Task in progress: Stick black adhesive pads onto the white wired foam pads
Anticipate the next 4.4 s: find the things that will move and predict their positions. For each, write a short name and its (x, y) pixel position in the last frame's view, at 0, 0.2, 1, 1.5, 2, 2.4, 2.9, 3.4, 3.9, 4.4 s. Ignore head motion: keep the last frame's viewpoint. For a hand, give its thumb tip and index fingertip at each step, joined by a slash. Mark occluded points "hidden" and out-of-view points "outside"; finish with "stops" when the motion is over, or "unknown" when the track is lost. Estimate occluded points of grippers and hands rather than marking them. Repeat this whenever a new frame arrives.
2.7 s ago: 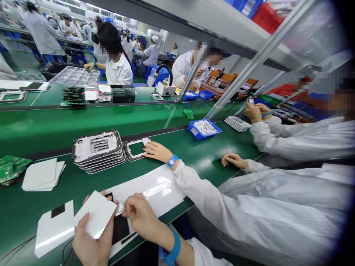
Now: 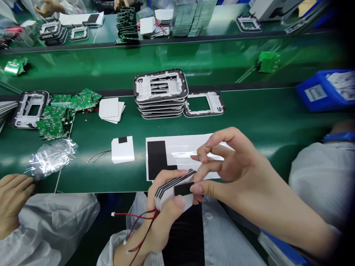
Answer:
stack of white wired foam pads: (174, 194) (174, 194) (174, 191) (170, 186) (140, 172) (118, 175) (95, 189) (147, 163) (151, 163) (151, 164)
white wired foam pad: hidden hidden hidden hidden (151, 173) (130, 153) (123, 150) stops
black adhesive pad: (184, 189) (183, 188) (180, 185) (175, 177) (146, 159) (131, 141) (122, 140) stops
left hand: (178, 196)/(182, 174) (178, 196)/(183, 174) (181, 189)/(184, 173) (175, 178)/(177, 167) (148, 164)/(146, 152) (116, 168)/(114, 154) (90, 180)/(93, 166) (136, 156)/(144, 145) (149, 156)/(144, 143) (151, 158)/(149, 145)
right hand: (192, 181)/(209, 153) (190, 183)/(211, 153) (189, 178)/(207, 154) (180, 170)/(193, 149) (145, 157)/(151, 153) (127, 141)/(136, 148) (129, 138)/(132, 130) (178, 173)/(172, 164) (180, 167)/(176, 171) (180, 167)/(179, 172)

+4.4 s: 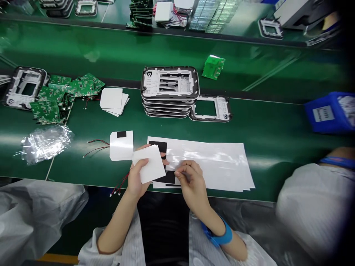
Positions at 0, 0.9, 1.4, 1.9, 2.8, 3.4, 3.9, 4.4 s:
stack of white wired foam pads: (149, 163) (166, 165) (173, 178) (171, 180) (171, 179) (170, 178) (162, 161) (148, 156)
white wired foam pad: hidden hidden hidden hidden hidden hidden (165, 161) (173, 141)
black adhesive pad: (177, 180) (185, 152) (181, 172) (180, 174) (179, 173) (177, 170) (165, 148) (175, 129)
left hand: (150, 158)/(149, 143) (167, 159)/(171, 137) (177, 182)/(185, 157) (182, 188)/(187, 161) (184, 178)/(189, 162) (182, 174)/(187, 161) (168, 151)/(168, 142) (159, 154)/(153, 139)
right hand: (178, 170)/(176, 175) (197, 152)/(197, 155) (191, 168)/(210, 122) (194, 168)/(219, 133) (192, 165)/(215, 141) (189, 164)/(218, 155) (172, 148)/(184, 147) (175, 133)/(183, 138)

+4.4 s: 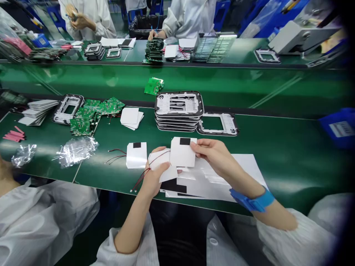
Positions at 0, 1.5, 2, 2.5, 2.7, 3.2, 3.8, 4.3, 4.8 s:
stack of white wired foam pads: (161, 164) (180, 144) (181, 143) (181, 143) (181, 143) (194, 136) (192, 145) stops
white wired foam pad: (183, 152) (135, 155) stops
black adhesive pad: (185, 141) (134, 144) stops
black adhesive pad: hidden hidden hidden hidden (191, 189) (209, 117) (203, 143) (201, 139) (200, 140)
left hand: (171, 162)/(165, 149) (187, 144)/(184, 131) (185, 148)/(196, 138) (184, 145)/(196, 138) (184, 145)/(195, 139) (199, 140)/(209, 130) (194, 139)/(201, 135) (199, 143)/(203, 137) (200, 144)/(203, 136)
right hand: (185, 144)/(192, 149) (183, 189)/(182, 183) (186, 187)/(183, 189) (190, 190)/(187, 196) (198, 187)/(198, 195) (219, 121)/(217, 120) (210, 136)/(234, 129) (210, 131)/(231, 128) (207, 134)/(228, 128)

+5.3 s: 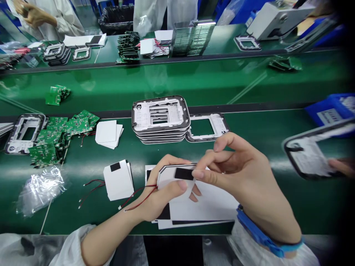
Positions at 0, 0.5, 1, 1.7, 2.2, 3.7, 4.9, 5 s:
stack of white wired foam pads: (175, 183) (174, 182) (174, 181) (168, 171) (163, 167) outside (152, 161) (152, 161)
white wired foam pad: hidden hidden hidden hidden (165, 166) (115, 181) stops
black adhesive pad: (184, 174) (183, 173) (182, 171) (172, 159) (168, 156) (111, 168) stops
left hand: (186, 184)/(190, 168) (186, 181)/(188, 167) (184, 174)/(189, 166) (174, 163)/(177, 155) (175, 163)/(172, 148) outside (151, 160)/(149, 162) (151, 160)/(149, 162)
right hand: (193, 168)/(221, 154) (193, 169)/(220, 155) (191, 170)/(220, 159) (178, 156)/(201, 155) (166, 156)/(172, 146) (109, 167)/(116, 170) (166, 172)/(164, 178) (167, 171)/(166, 177)

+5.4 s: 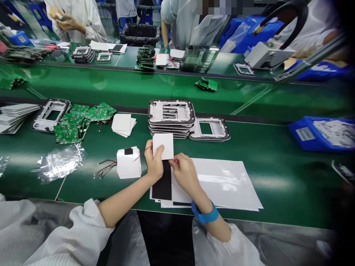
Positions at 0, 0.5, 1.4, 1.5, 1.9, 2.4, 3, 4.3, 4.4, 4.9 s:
stack of white wired foam pads: (163, 146) (163, 147) (180, 218) (182, 218) (182, 215) (180, 213) (179, 210) (168, 195) (169, 195) (129, 167)
black adhesive pad: (169, 162) (181, 153) (196, 220) (194, 220) (191, 210) (189, 206) (187, 204) (170, 182) (174, 184) (127, 156)
left hand: (161, 145)/(159, 145) (162, 145)/(159, 145) (173, 203)/(171, 192) (174, 204)/(170, 192) (180, 210)/(176, 200) (184, 208)/(180, 202) (184, 206)/(181, 203) (168, 185)/(168, 191) (168, 184)/(168, 190) (130, 188)/(119, 177)
right hand: (173, 161)/(172, 165) (186, 154)/(186, 156) (209, 212)/(227, 195) (207, 210)/(241, 189) (204, 202)/(237, 191) (200, 199)/(232, 189) (198, 197)/(230, 190) (176, 183)/(184, 172) (171, 185)/(172, 175) (125, 156)/(132, 164)

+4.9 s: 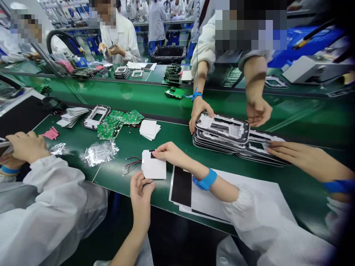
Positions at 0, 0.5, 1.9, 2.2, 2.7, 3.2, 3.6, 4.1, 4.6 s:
white wired foam pads with black patches: (154, 166) (151, 164) (158, 156) (166, 154) (176, 122) (174, 96) (167, 96) (155, 95) (155, 95)
stack of plain white wired foam pads: (149, 129) (149, 129) (149, 129) (149, 129) (149, 129) (149, 129) (149, 129) (146, 130) (149, 148)
black adhesive pad: (154, 155) (151, 154) hidden (167, 149) (179, 116) (176, 93) hidden hidden hidden
left hand: (155, 183)/(145, 172) (149, 175)/(150, 161) (148, 173)/(141, 170) (149, 168)/(139, 164) (171, 128)/(168, 128) (174, 136)/(172, 125) (174, 137)/(175, 130) (125, 130)/(119, 132) (137, 172)/(138, 165)
right hand: (153, 154)/(157, 163) (148, 153)/(148, 143) (153, 160)/(155, 152) (157, 155)/(163, 148) (171, 124)/(170, 117) (171, 92)/(172, 92) (163, 98)/(165, 94) (148, 141)/(150, 128) (155, 162)/(152, 145)

